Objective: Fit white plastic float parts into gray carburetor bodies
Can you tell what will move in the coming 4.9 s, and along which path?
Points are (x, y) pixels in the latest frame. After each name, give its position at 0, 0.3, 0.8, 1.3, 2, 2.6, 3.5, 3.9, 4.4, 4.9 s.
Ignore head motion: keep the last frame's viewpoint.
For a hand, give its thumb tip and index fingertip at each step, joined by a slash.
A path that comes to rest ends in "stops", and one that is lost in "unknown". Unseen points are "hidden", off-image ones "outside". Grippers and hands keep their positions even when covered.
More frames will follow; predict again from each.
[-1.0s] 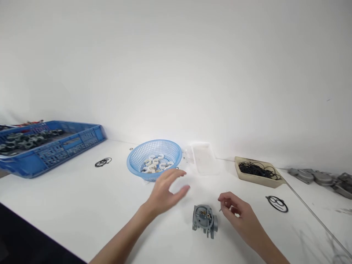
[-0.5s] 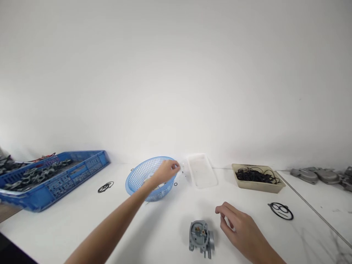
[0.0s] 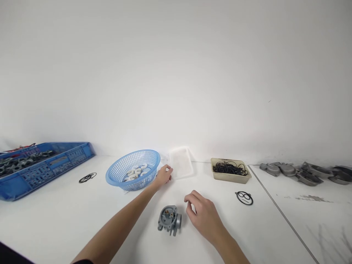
white plastic float: hidden hidden hidden hidden hidden hidden hidden (148, 163) (166, 200) (170, 216)
thin metal pin: hidden hidden hidden hidden hidden hidden hidden hidden (189, 203) (181, 210)
left hand: (174, 171)/(173, 170) (174, 171)/(173, 170) (174, 171)/(173, 172) (157, 163)/(157, 166) (135, 173)/(134, 170) (132, 175)/(132, 172) (134, 174)/(133, 171) (150, 170)/(152, 162) (165, 210)/(168, 200) (173, 233)/(168, 214)
right hand: (193, 204)/(187, 205) (192, 205)/(186, 206) (192, 204)/(186, 206) (192, 204)/(187, 206) (192, 205)/(190, 205) (191, 206)/(188, 207) (192, 206)/(189, 208) (193, 204)/(190, 204) (190, 199)/(190, 200) (179, 205)/(185, 206)

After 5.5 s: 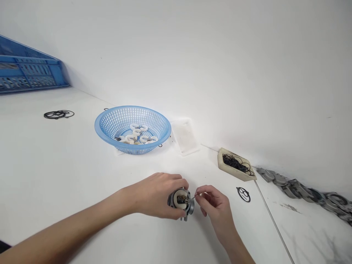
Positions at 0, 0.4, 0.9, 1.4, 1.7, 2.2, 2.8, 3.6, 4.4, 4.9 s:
gray carburetor body: (183, 203) (182, 202) (183, 206) (185, 210) stops
white plastic float: (181, 199) (181, 199) (183, 202) (184, 206) stops
left hand: (181, 215)/(186, 197) (181, 214)/(185, 197) (177, 216)/(184, 203) (181, 223)/(190, 203) (182, 219)/(188, 206) (187, 223)/(188, 204) (186, 221)/(187, 204) (186, 223)/(187, 205) stops
right hand: (196, 194)/(196, 196) (201, 198)/(204, 198) (199, 197)/(200, 196) (197, 201)/(196, 201) (196, 201)/(195, 202) (195, 198)/(192, 199) (197, 204)/(192, 201) (199, 219)/(191, 200) (197, 216)/(190, 201) (199, 208)/(194, 206)

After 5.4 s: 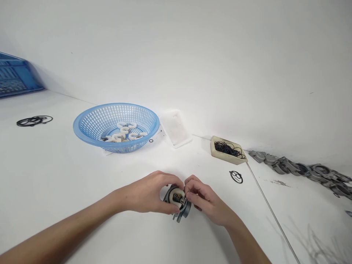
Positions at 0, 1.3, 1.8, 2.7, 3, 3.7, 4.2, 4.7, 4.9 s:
white plastic float: (176, 197) (180, 189) (181, 194) (179, 193) (177, 195) stops
thin metal pin: hidden (194, 185) (191, 190) (195, 186) (191, 188) (187, 190) (186, 190) hidden hidden
left hand: (177, 212)/(185, 196) (182, 196)/(189, 183) (182, 199)/(195, 189) (178, 202)/(191, 189) (176, 205)/(188, 195) (177, 208)/(188, 198) stops
right hand: (186, 193)/(189, 200) (199, 178)/(194, 185) (196, 183)/(195, 191) (199, 179)/(198, 187) (195, 181)/(194, 188) (191, 187)/(191, 193) (188, 188)/(189, 195) stops

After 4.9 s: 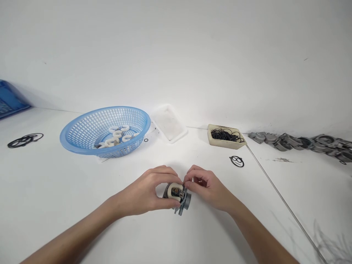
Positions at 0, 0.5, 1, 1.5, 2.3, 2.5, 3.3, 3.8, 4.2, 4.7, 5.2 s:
left hand: (178, 204)/(185, 190) (178, 201)/(183, 191) (178, 202)/(182, 192) (178, 200)/(183, 192) (178, 205)/(183, 190) (180, 212)/(183, 189) (183, 207)/(184, 188) (183, 207)/(183, 188) (183, 205)/(183, 188) stops
right hand: (185, 183)/(185, 188) (184, 182)/(186, 185) (184, 181)/(186, 185) (184, 183)/(186, 186) (183, 183)/(186, 186) (184, 183)/(186, 186) (187, 179)/(187, 184) (187, 181)/(187, 186) (187, 182)/(187, 188) (187, 183)/(187, 189) (189, 191)/(185, 190)

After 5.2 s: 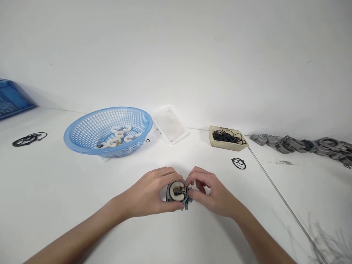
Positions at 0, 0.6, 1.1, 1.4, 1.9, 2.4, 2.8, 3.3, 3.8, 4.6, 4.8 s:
left hand: (182, 206)/(184, 189) (173, 200)/(179, 189) (174, 202)/(182, 190) stops
right hand: (191, 193)/(187, 191) (193, 201)/(184, 189) (191, 197)/(184, 189) (192, 200)/(183, 191) (190, 196)/(183, 188) (192, 198)/(182, 189) (191, 198)/(181, 189) (192, 200)/(182, 191) (192, 198)/(182, 190) stops

